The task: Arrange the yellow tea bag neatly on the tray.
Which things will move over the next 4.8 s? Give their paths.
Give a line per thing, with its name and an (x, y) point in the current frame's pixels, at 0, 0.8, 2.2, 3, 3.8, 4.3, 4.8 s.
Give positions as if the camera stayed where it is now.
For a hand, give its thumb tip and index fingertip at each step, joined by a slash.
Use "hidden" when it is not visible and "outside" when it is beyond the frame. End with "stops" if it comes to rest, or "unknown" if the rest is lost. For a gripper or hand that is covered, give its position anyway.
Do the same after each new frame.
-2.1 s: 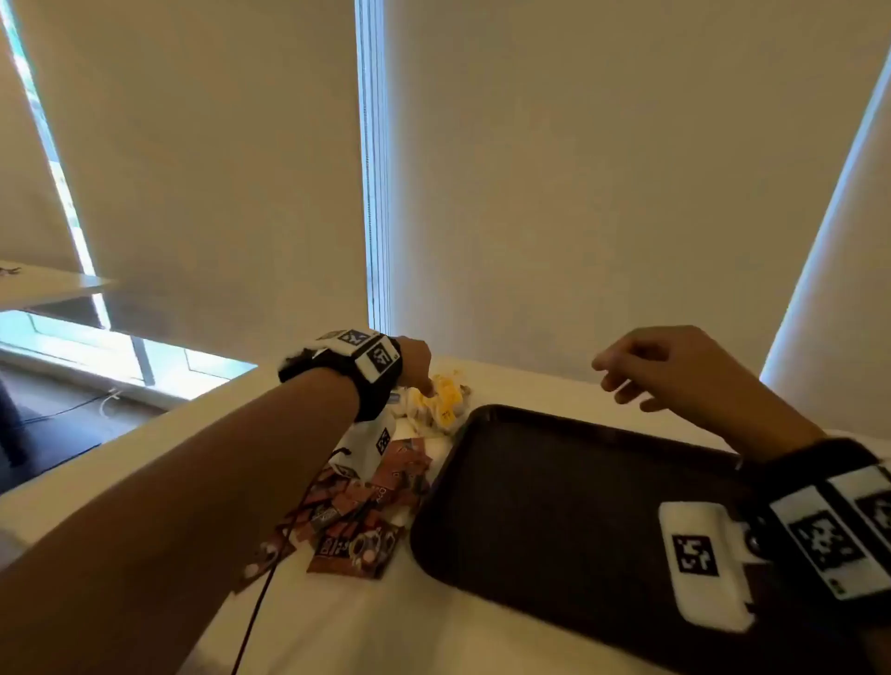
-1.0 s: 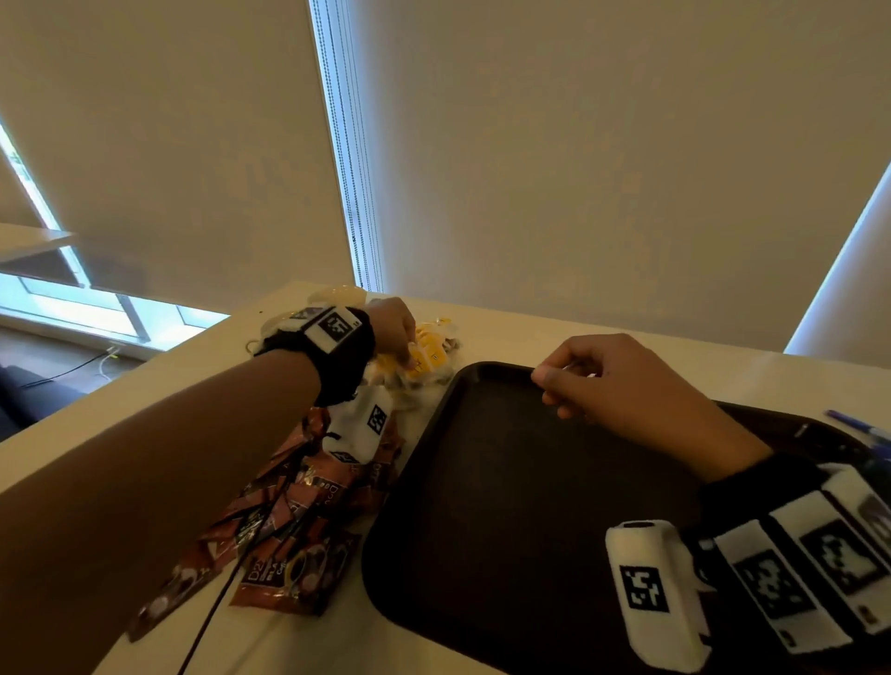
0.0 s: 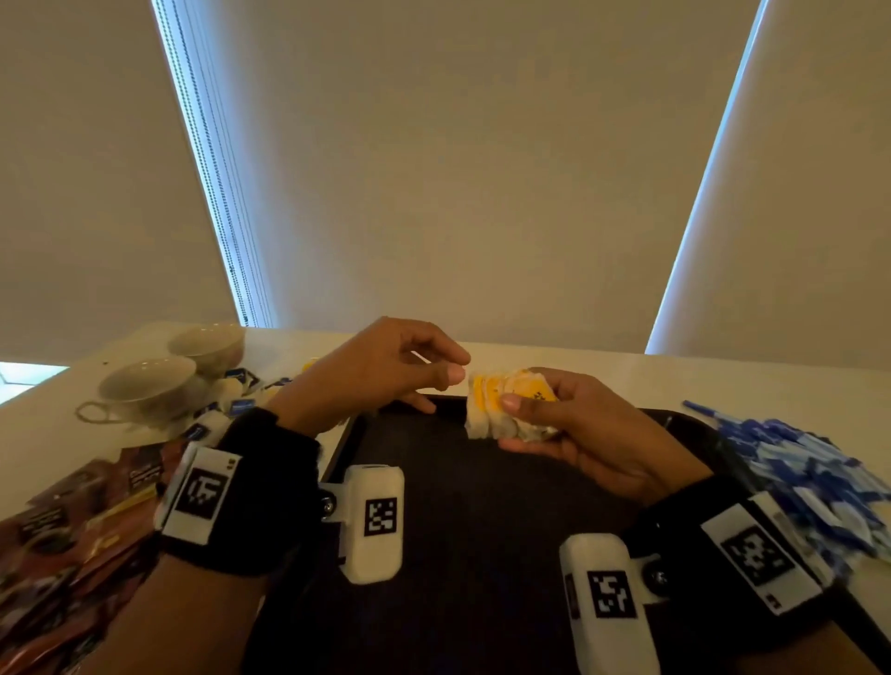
first bunch of yellow tea bags: (508, 405) (514, 398) (527, 403) (501, 407) (522, 404) (539, 391) (538, 392)
yellow tea bag: hidden (471, 389) (391, 404) stops
yellow tea bag: hidden hidden hidden (450, 403) (425, 386) (387, 391) (381, 417)
left hand: (468, 368)/(474, 359) (465, 364)/(463, 362) (383, 382)/(386, 367) (463, 373)/(466, 372) (435, 374)/(425, 368) (394, 376)/(393, 376) (385, 408)/(385, 395)
right hand: (501, 398)/(486, 384) (498, 380)/(490, 369) (514, 392)/(502, 375) (484, 395)/(476, 381) (500, 386)/(494, 372) (520, 369)/(510, 358) (518, 370)/(511, 359)

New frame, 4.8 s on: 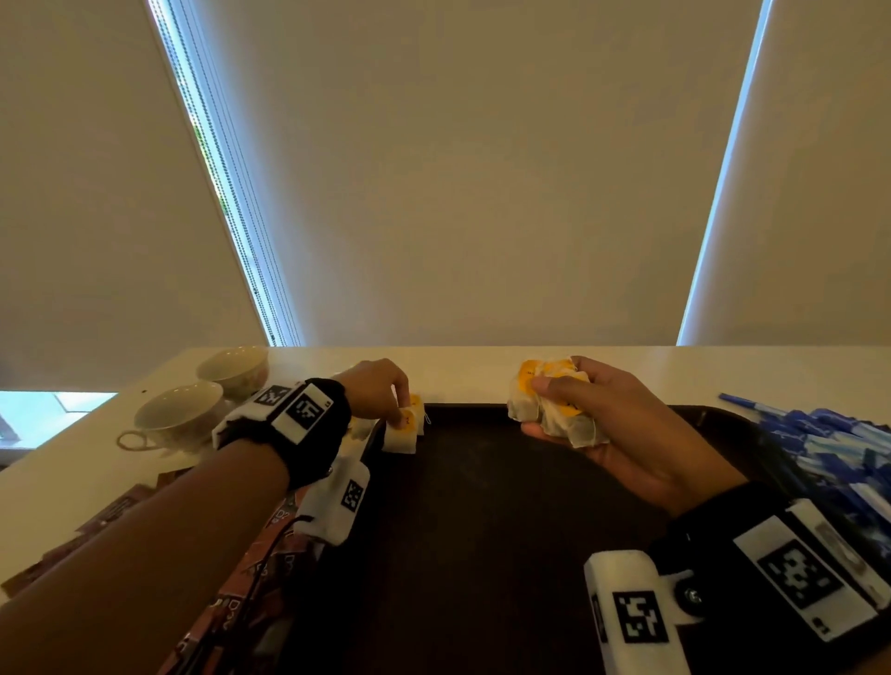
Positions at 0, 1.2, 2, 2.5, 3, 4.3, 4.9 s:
first bunch of yellow tea bags: (554, 399) (517, 420) (548, 412) (528, 415) (510, 419) (507, 429) (515, 421)
yellow tea bag: hidden (474, 423) (396, 450) stops
yellow tea bag: hidden hidden hidden hidden hidden (455, 404) (387, 469)
left hand: (405, 421)/(404, 408) (482, 397)/(482, 392) (406, 429)/(403, 427) (399, 428)/(396, 416) (465, 354)/(464, 370) (450, 376)/(449, 385) (387, 447)/(384, 448)
right hand: (531, 379)/(524, 367) (489, 405)/(480, 389) (527, 393)/(518, 377) (508, 408)/(498, 391) (499, 410)/(491, 386) (496, 408)/(495, 393) (503, 399)/(501, 383)

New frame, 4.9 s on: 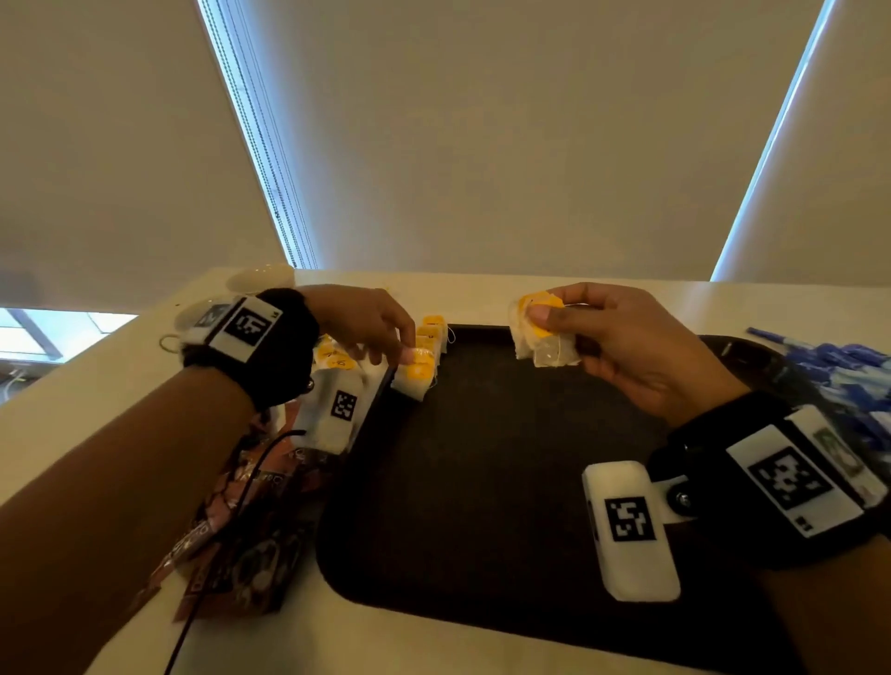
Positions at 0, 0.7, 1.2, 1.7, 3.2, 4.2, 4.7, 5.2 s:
yellow tea bag: hidden (510, 335) (503, 325) (495, 325) (412, 372) stops
yellow tea bag: hidden hidden hidden hidden (491, 357) (398, 399) (390, 400) (398, 380)
second bunch of yellow tea bags: (334, 356) (334, 356) (334, 356) (334, 356) (334, 356) (334, 356) (334, 356) (368, 320)
left hand: (413, 357)/(411, 358) (453, 282)/(441, 277) (503, 308)/(502, 313) (492, 312)/(492, 315) (478, 292)/(470, 294) (418, 385)/(417, 357) (407, 401)/(414, 386) (376, 327)/(385, 305)
right hand: (533, 307)/(531, 294) (529, 316)/(524, 298) (521, 307)/(523, 293) (518, 307)/(518, 293) (507, 335)/(509, 307) (525, 310)/(516, 299) (530, 303)/(518, 297) (520, 301)/(505, 297)

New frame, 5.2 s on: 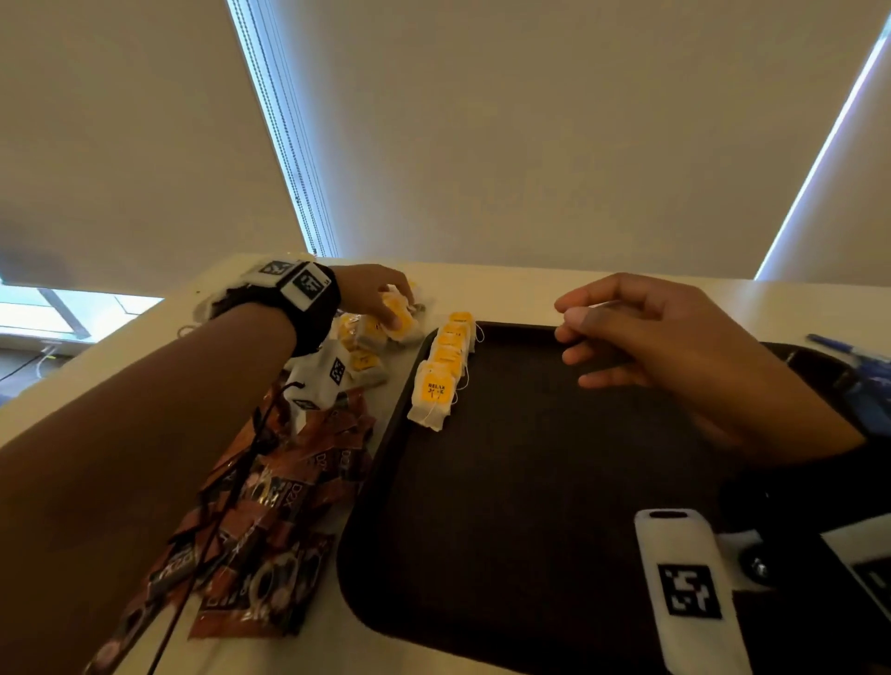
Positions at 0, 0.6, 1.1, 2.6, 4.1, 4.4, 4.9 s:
second bunch of yellow tea bags: (393, 315) (385, 279) (574, 396) (588, 357) (580, 367) (573, 375) (583, 381)
yellow tea bag: hidden hidden (578, 463) (539, 417) (423, 473) (443, 475) (443, 475)
left hand: (401, 323)/(410, 299) (400, 266)/(396, 251) (570, 348)/(579, 335) (523, 331)/(521, 320) (429, 422)/(440, 410) (461, 396)/(462, 385) (585, 343)/(548, 313)
right hand: (569, 306)/(552, 300) (564, 311)/(548, 306) (538, 371)/(522, 307) (560, 310)/(537, 314) (552, 316)/(530, 318) (543, 322)/(521, 326) (580, 277)/(510, 323)

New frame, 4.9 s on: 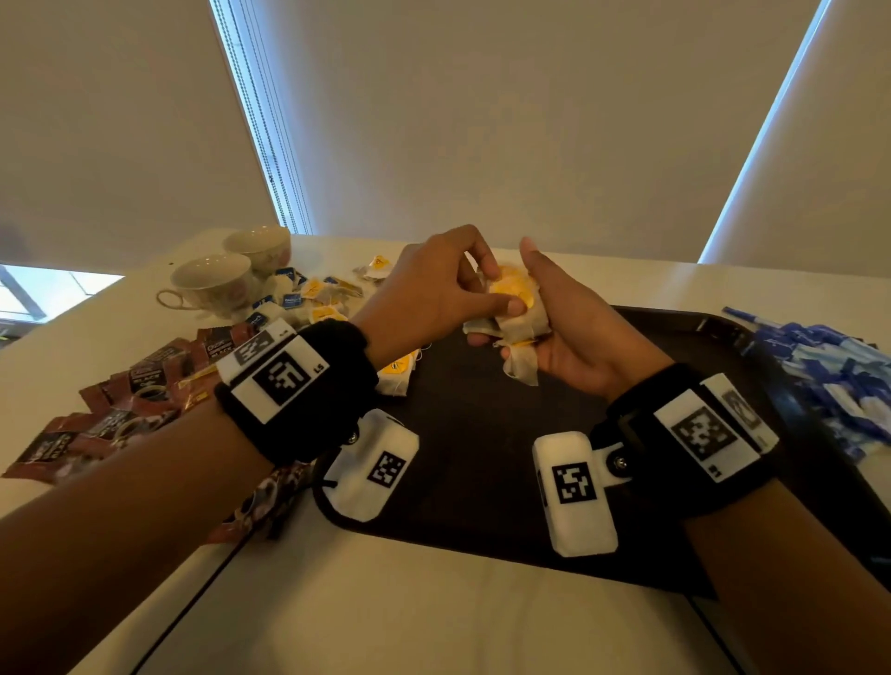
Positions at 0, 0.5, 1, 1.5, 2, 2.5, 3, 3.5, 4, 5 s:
second bunch of yellow tea bags: (512, 315) (517, 318) (516, 312) (514, 311) (509, 315) (494, 320) (502, 328) (508, 315) (503, 317) (501, 318)
yellow tea bag: (517, 298) (508, 306) (382, 401) (388, 386) (386, 392) (392, 384) stops
yellow tea bag: hidden hidden hidden hidden hidden hidden (506, 309) (472, 300) (374, 408) (380, 408)
left hand: (524, 296)/(495, 273) (499, 296)/(497, 291) (389, 392)/(379, 386) (393, 378)/(393, 361) (395, 395)/(412, 373) (444, 306)/(435, 301) (506, 307)/(482, 291) (458, 291)/(437, 281) (385, 405)/(392, 389) (382, 411)/(410, 390)
right hand: (520, 240)/(464, 282) (506, 276)/(476, 287) (501, 290)/(490, 290) (500, 290)/(489, 289) (493, 294)/(482, 293) (484, 305)/(465, 304) (505, 274)/(465, 299) (494, 291)/(475, 299) stops

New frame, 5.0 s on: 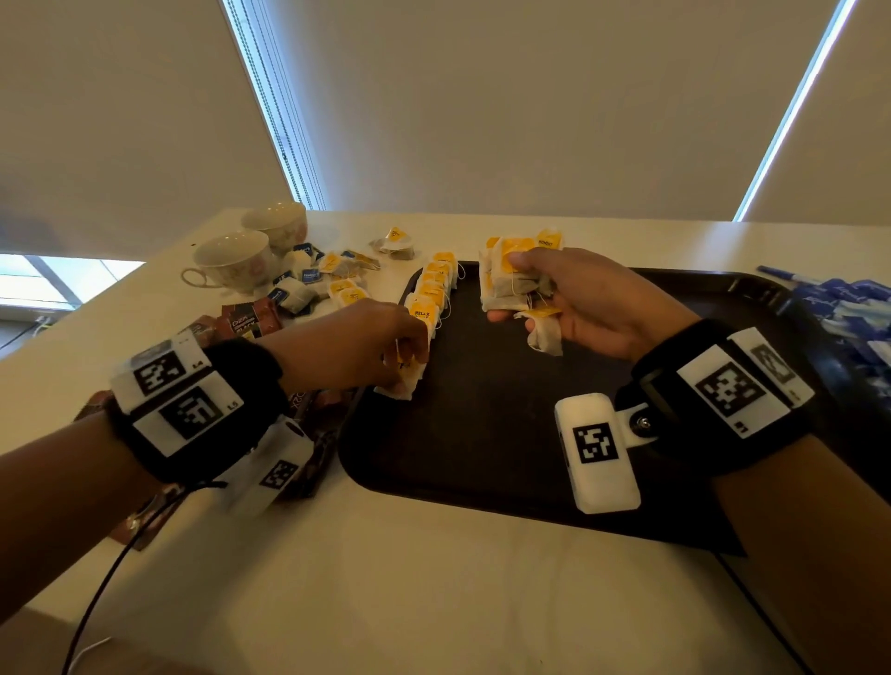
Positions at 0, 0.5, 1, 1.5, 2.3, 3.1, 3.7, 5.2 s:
second bunch of yellow tea bags: (521, 281) (513, 287) (509, 293) (518, 295) (512, 299) (509, 302) (501, 310) (516, 309)
yellow tea bag: hidden hidden (499, 276) (489, 271) (396, 394) stops
left hand: (404, 380)/(430, 358) (482, 274)/(472, 263) (500, 263)/(479, 264) (479, 245)/(473, 250) (410, 375)/(405, 366) (399, 400)/(419, 382) (489, 285)/(482, 283) (459, 296)/(467, 289)
right hand: (510, 255)/(489, 266) (501, 260)/(480, 269) (518, 217)/(468, 269) (508, 236)/(467, 274) (485, 282)/(473, 291) (484, 277)/(470, 287) (480, 298)/(463, 302) (475, 269)/(453, 293)

